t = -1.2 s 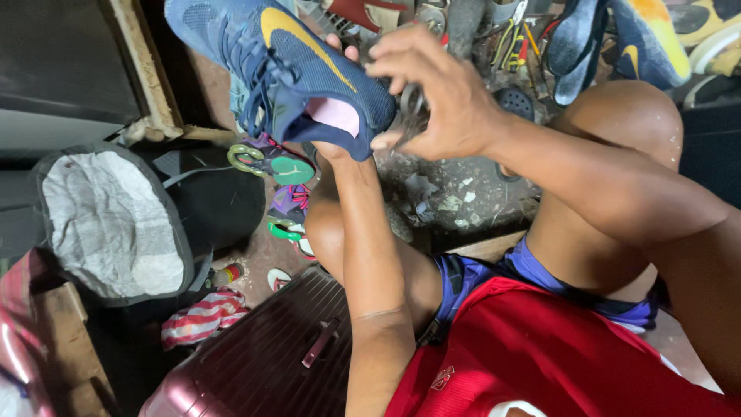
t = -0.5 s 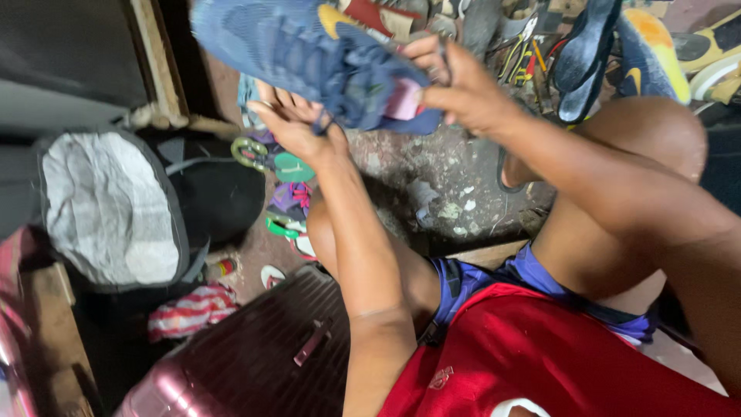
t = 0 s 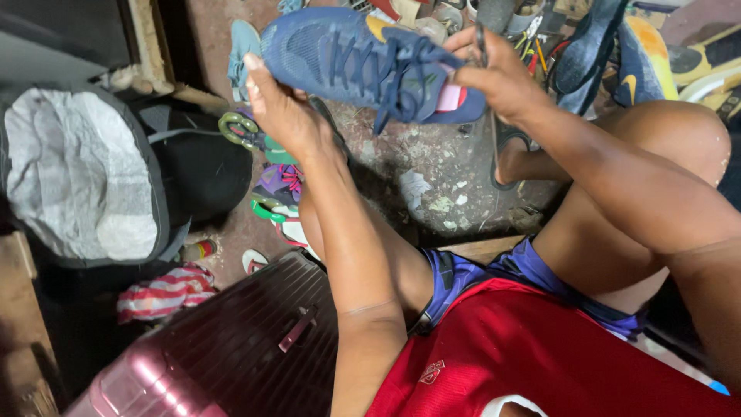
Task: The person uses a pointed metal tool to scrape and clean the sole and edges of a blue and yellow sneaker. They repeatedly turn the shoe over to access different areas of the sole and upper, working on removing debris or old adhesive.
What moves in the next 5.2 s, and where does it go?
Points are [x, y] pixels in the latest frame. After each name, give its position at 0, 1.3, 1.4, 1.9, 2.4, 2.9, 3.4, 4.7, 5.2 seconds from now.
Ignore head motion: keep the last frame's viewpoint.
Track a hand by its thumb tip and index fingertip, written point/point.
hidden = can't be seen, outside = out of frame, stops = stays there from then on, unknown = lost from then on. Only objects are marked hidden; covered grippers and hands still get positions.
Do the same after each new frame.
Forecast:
blue sneaker with yellow swoosh: [368, 66] [442, 40] [442, 34] [494, 1] [463, 14] [466, 27] [406, 31] [329, 90] [346, 81]
pointed metal scissors: [486, 75] hidden hidden [500, 111] hidden hidden hidden [446, 100] [450, 104]
left hand: [244, 64]/[267, 65] [320, 44]/[315, 20] [342, 48]/[311, 12] [385, 76]/[380, 57] [397, 66]/[398, 74] [352, 60]/[349, 66] [293, 64]/[317, 32] [279, 64]/[310, 21] [332, 72]/[359, 61]
right hand: [454, 79]/[447, 52] [468, 66]/[429, 71] [457, 61]/[426, 75] [541, 9]/[443, 31] [493, 26]/[439, 60] [509, 40]/[426, 57] [455, 79]/[451, 59] [416, 105]/[409, 91] [418, 77]/[414, 89]

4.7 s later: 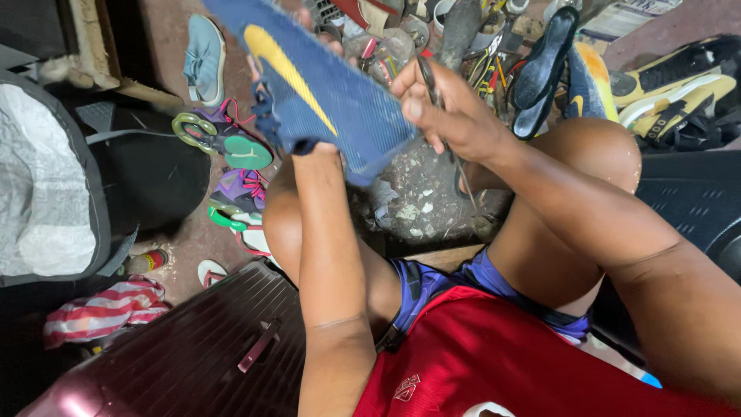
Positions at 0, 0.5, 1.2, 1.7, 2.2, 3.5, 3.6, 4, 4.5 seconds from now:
blue sneaker with yellow swoosh: [313, 87] [328, 79] [327, 63] [313, 57] [400, 37] [425, 23] [431, 15] [476, 7] [472, 16]
pointed metal scissors: [438, 104] [441, 109] [452, 85] [407, 125] [485, 74] [515, 71] [520, 66] [547, 50] [540, 33]
left hand: [256, 56]/[291, 12] [310, 69]/[338, 60] [279, 77]/[300, 52] [266, 49]/[311, 44] [319, 50]/[353, 66] [366, 50]/[373, 51] [352, 55]/[353, 44] [385, 57]/[388, 65] [410, 97]/[400, 92]
right hand: [410, 108]/[398, 94] [413, 79]/[404, 92] [408, 107]/[419, 43] [402, 140]/[389, 91] [463, 35]/[452, 23] [508, 8]/[493, 9] [523, 6]/[504, 2] outside/[540, 10] [498, 9]/[509, 14]

